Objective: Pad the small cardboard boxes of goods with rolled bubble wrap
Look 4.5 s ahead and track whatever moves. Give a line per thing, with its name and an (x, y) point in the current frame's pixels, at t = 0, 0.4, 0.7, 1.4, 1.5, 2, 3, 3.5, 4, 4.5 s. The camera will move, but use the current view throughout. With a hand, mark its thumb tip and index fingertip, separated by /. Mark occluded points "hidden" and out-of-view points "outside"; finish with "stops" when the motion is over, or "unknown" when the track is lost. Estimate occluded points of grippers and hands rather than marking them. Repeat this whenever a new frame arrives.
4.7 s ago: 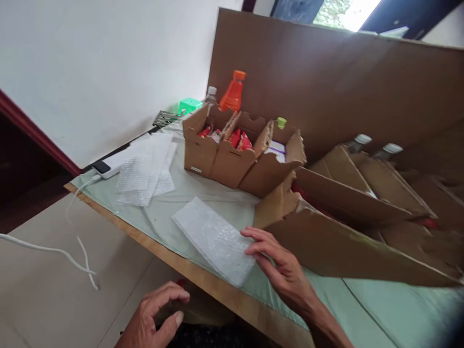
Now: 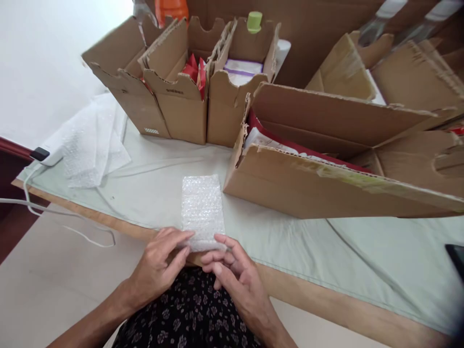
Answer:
bubble wrap sheet: (202, 213) (201, 208) (201, 208) (202, 212) (203, 222) (205, 217) (246, 176) (273, 149) (271, 147) (288, 179)
left hand: (188, 248)/(199, 234) (189, 233)/(196, 217) (186, 245)/(195, 230) (184, 233)/(190, 217) (184, 240)/(194, 226) (181, 234)/(184, 226) (243, 228)/(254, 214) (245, 217)/(254, 211) (243, 216)/(251, 213) (223, 202)/(217, 183)
right hand: (215, 259)/(215, 237) (216, 252)/(205, 242) (219, 240)/(206, 239) (216, 233)/(206, 229) (217, 237)/(206, 232) (222, 228)/(214, 220) unknown

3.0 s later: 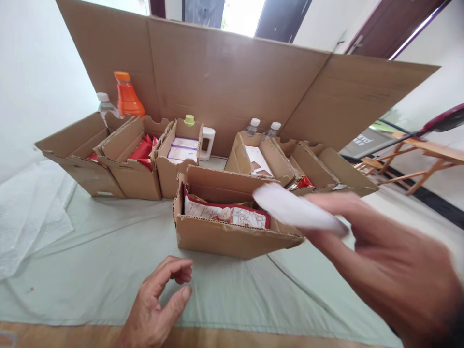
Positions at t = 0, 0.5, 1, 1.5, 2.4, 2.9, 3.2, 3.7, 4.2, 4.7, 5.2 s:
bubble wrap sheet: (194, 227) (209, 205) (207, 205) (228, 162) stops
cardboard box with red-and-white pouch: (228, 217) (228, 217) (228, 217) (228, 217) (200, 255) (233, 273) (235, 270) (237, 234) (229, 217) (226, 203) (223, 178)
left hand: (185, 285)/(193, 267) (192, 270)/(199, 262) (191, 269)/(197, 264) (169, 259)/(164, 240) (156, 292)/(141, 249) (175, 256)/(174, 218) (182, 273)/(166, 233) (203, 254)/(197, 210) (199, 235)/(200, 199) (196, 247)/(197, 223) (208, 226)/(195, 200)

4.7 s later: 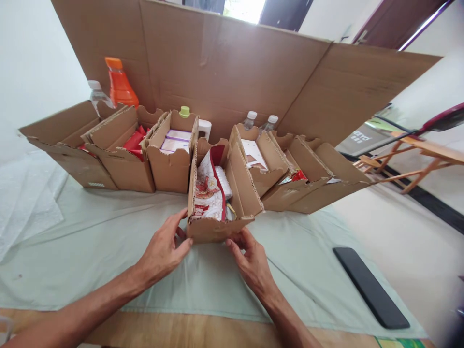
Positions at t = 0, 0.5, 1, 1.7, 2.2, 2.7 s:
cardboard box with red-and-white pouch: (218, 193) (216, 169) (217, 159) stops
cardboard box with white-and-purple packs: (173, 152) (173, 152) (173, 152) (172, 151) (182, 228) (221, 255)
left hand: (187, 237)/(190, 214) (200, 218)/(188, 192) (199, 213)/(187, 192) (221, 315)/(234, 291) (102, 285)/(110, 259) (156, 305)/(147, 253)
right hand: (230, 240)/(228, 227) (217, 230)/(222, 203) (218, 228)/(220, 205) (172, 163)/(171, 155) (214, 275)/(203, 276) (256, 316)/(260, 281)

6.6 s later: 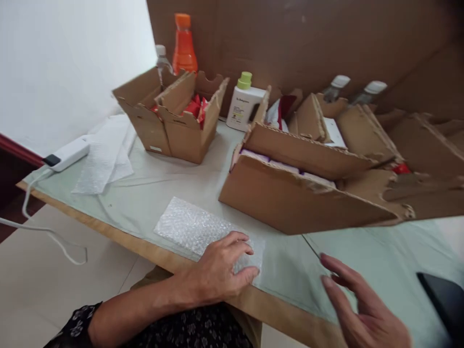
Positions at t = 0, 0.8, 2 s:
bubble wrap sheet: (207, 235) (217, 245) (240, 254)
left hand: (248, 266)/(254, 260) (171, 211)/(169, 212) (195, 235)/(203, 230)

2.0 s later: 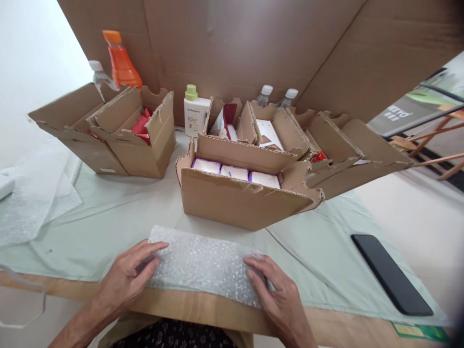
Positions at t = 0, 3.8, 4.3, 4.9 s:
cardboard box with white-and-purple packs: (241, 186) (170, 213) (144, 204) (142, 196)
bubble wrap sheet: (203, 265) (184, 122) stops
left hand: (156, 258)/(167, 248) (144, 267)/(105, 237) unknown
right hand: (251, 271)/(242, 264) (225, 207)/(224, 180) (189, 167)/(199, 147) (182, 171)/(192, 151)

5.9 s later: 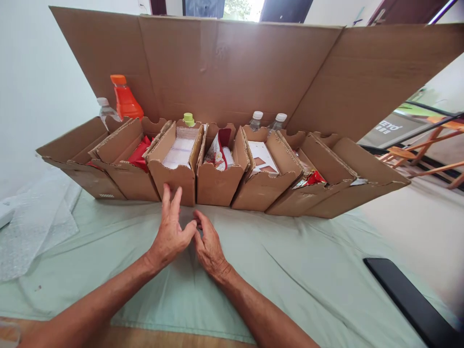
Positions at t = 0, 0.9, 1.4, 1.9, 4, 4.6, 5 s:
cardboard box with white-and-purple packs: (176, 162) (175, 152) stops
cardboard box with red snack bags: (132, 159) (121, 160) (83, 233) (187, 282) (217, 216) stops
bubble wrap sheet: (33, 227) (33, 227) (33, 227) (33, 227) (78, 255) (219, 295) (214, 294)
left hand: (194, 220)/(183, 187) (115, 283)/(123, 268) (79, 286)/(51, 267) (120, 318)/(119, 268) (125, 296)/(137, 264) (147, 287)/(155, 267) (148, 269)/(147, 260)
right hand: (192, 227)/(191, 211) (131, 171)/(131, 153) (143, 269)/(131, 271) outside/(247, 284) (182, 345)/(192, 276) (286, 289)/(294, 264) (278, 285)/(284, 263)

